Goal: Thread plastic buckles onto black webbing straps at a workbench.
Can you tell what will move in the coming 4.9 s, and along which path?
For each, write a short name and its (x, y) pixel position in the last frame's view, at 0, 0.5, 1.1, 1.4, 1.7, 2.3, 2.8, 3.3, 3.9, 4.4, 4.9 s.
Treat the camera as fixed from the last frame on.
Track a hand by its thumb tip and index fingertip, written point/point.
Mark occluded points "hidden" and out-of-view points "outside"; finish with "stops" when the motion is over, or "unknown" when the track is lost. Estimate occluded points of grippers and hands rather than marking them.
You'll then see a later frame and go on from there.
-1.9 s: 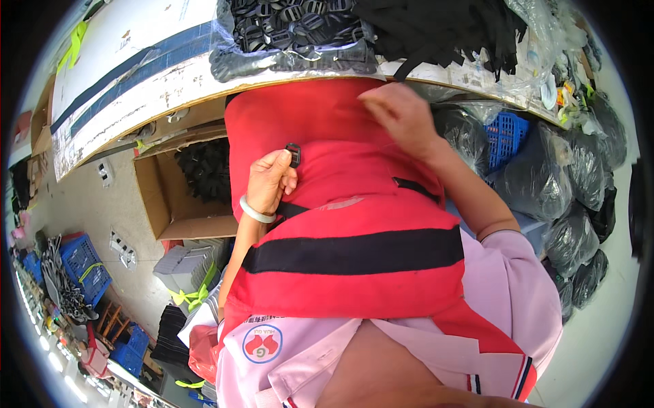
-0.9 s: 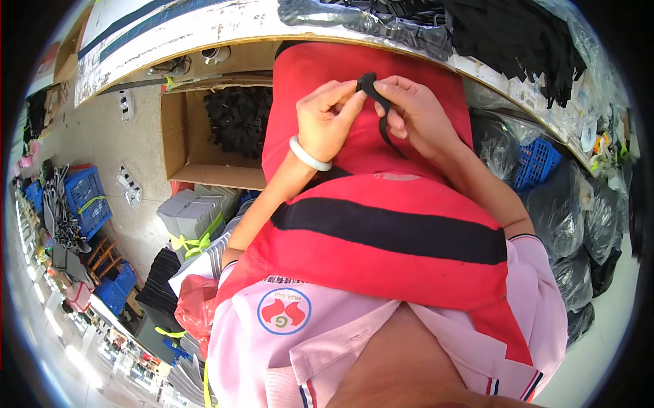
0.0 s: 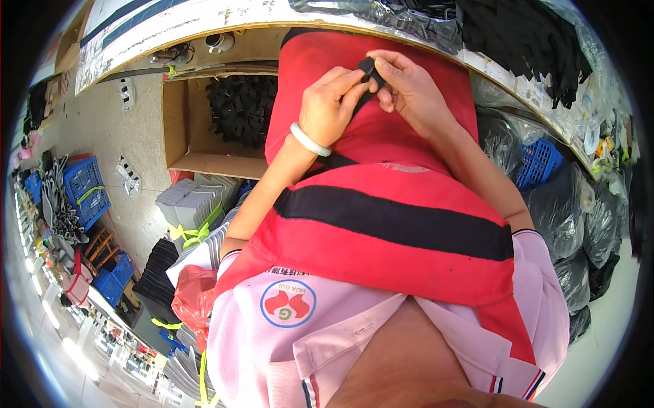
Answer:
black plastic buckle: (365, 69) (356, 67) (361, 71) (366, 77) (370, 96) (274, 141) hidden hidden hidden hidden hidden
black webbing strap: (368, 90) (375, 77) (366, 79) (360, 71) (365, 84) (289, 127) hidden hidden hidden hidden hidden
handful of black plastic buckles: hidden hidden hidden hidden hidden hidden hidden outside (378, 25) (368, 72) (365, 93)
left hand: (360, 84)/(363, 70) (353, 66)/(359, 68) (357, 78)/(357, 63) (356, 87)/(362, 74) (359, 102)/(368, 90) (264, 139)/(261, 125) outside outside outside (372, 41)/(388, 45) (375, 66)/(384, 68)
right hand: (384, 64)/(374, 67) (388, 72)/(379, 62) (378, 73)/(371, 66) (381, 71)/(369, 65) (376, 77)/(371, 81) (341, 112)/(335, 103) (358, 117)/(355, 111) (363, 117)/(360, 113) (409, 41)/(406, 25) (395, 66)/(387, 61) (400, 69)/(394, 71)

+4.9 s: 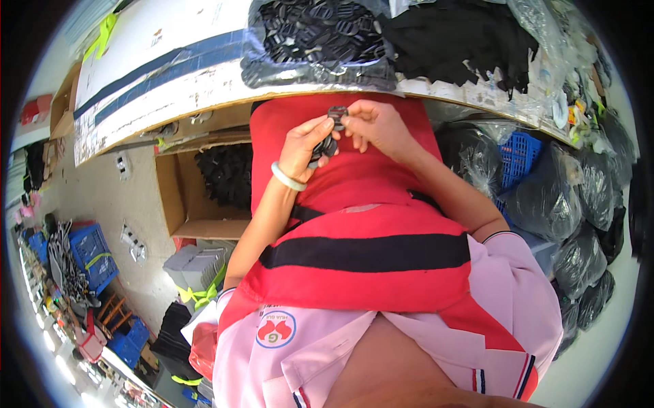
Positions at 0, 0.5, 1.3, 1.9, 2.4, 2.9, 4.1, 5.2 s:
handful of black plastic buckles: (323, 149) (316, 152) (302, 133) (302, 138) (304, 154) (307, 153) hidden (292, 180)
black plastic buckle: (337, 117) (328, 120) (327, 109) (329, 119) (316, 124) (316, 121) (332, 168) hidden
black webbing strap: hidden hidden (365, 143) (358, 143) (336, 152) (328, 122) (326, 153) hidden
left hand: (325, 123)/(336, 121) (316, 124)/(327, 130) (325, 122)/(325, 112) (323, 127)/(325, 118) (303, 119)/(317, 130) (313, 122)/(316, 118) (325, 176)/(327, 165) (285, 144)/(308, 144)
right hand: (346, 119)/(343, 122) (403, 40)/(407, 33) (342, 116)/(345, 127) (342, 109)/(335, 113) (333, 128)/(331, 122) (334, 122)/(328, 119) (331, 134)/(332, 136) (319, 149)/(323, 154)

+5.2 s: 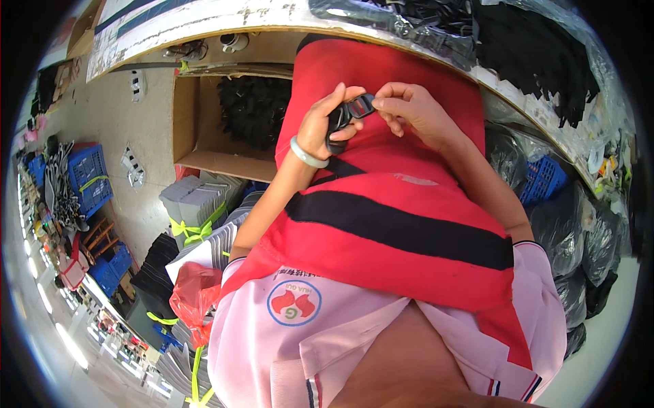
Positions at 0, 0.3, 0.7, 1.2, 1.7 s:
handful of black plastic buckles: (336, 126) (350, 136) (367, 130) (356, 130) (345, 130)
black plastic buckle: (361, 105) (370, 120) (385, 90) (398, 66) (381, 84)
left hand: (340, 87)/(364, 94) (371, 117)/(384, 106) (387, 131)/(398, 119) (350, 97)/(368, 103) (352, 94)/(367, 98)
right hand: (379, 102)/(380, 108) (388, 110)/(389, 116) (394, 124)/(391, 128) (403, 76)/(397, 62) (388, 85)/(381, 83)

